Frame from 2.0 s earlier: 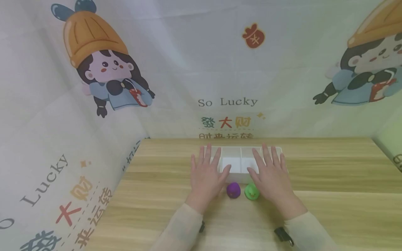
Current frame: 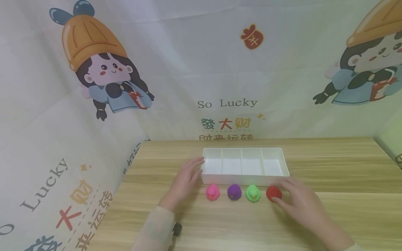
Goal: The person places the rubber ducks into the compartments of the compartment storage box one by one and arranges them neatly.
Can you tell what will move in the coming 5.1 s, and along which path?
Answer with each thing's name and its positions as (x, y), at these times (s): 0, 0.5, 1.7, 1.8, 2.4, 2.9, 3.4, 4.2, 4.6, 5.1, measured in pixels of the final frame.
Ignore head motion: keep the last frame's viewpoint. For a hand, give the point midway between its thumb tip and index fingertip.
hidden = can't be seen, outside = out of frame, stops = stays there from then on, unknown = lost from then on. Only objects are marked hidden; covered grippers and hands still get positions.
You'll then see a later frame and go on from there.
red rubber duck: (274, 193) (274, 193) (274, 194) (274, 194) (274, 194) (270, 191) (265, 185) (246, 177) (239, 174) (230, 170)
right hand: (262, 187) (264, 190) (265, 192) (265, 192) (263, 190) (259, 188) (255, 184) (237, 176) (230, 173) (222, 169)

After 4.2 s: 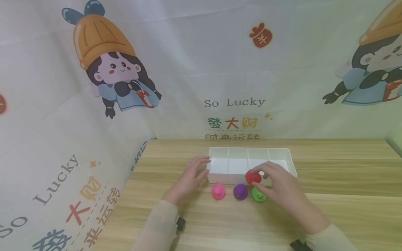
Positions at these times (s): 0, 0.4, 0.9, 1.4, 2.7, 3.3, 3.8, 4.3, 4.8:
red rubber duck: (253, 177) (246, 173) (237, 169) (230, 165) (220, 161) (219, 162) (220, 164) stops
right hand: (244, 175) (236, 172) (228, 168) (221, 164) (212, 160) stops

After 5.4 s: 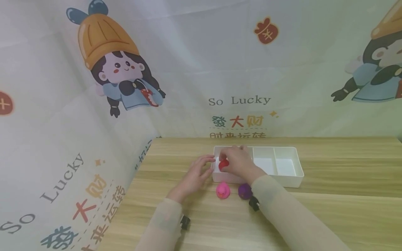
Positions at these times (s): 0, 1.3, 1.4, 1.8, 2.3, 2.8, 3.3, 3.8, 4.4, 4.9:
right hand: (215, 162) (231, 162) (233, 163) (241, 169) (247, 176) (252, 182) (254, 187) stops

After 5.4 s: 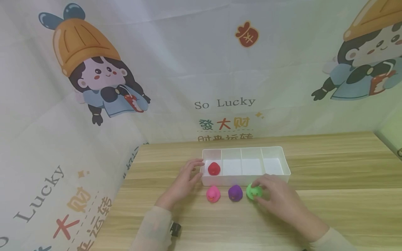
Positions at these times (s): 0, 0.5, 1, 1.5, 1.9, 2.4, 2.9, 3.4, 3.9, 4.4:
green rubber duck: (254, 192) (252, 186) (245, 176) (242, 169) (238, 167) (234, 164) (232, 163) (233, 166) stops
right hand: (244, 187) (242, 182) (238, 174) (234, 167) (230, 164) (226, 162) (223, 161) (223, 162) stops

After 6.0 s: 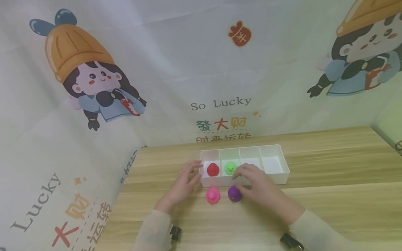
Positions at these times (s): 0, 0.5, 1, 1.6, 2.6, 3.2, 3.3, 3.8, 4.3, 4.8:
purple rubber duck: (235, 193) (235, 193) (235, 193) (235, 193) (239, 191) (242, 179) (243, 177) (248, 167) (252, 163) (252, 163)
right hand: (228, 179) (225, 187) (224, 189) (225, 190) (228, 187) (232, 176) (232, 174) (238, 165) (240, 161) (240, 161)

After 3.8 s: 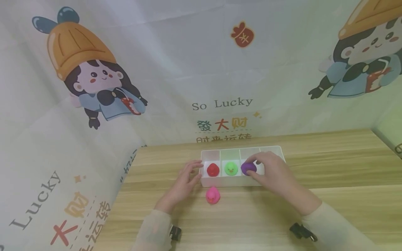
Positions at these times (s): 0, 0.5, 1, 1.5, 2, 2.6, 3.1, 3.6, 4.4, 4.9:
right hand: (238, 166) (241, 162) (240, 161) (240, 163) (241, 164) (235, 159) (217, 175) (205, 188) stops

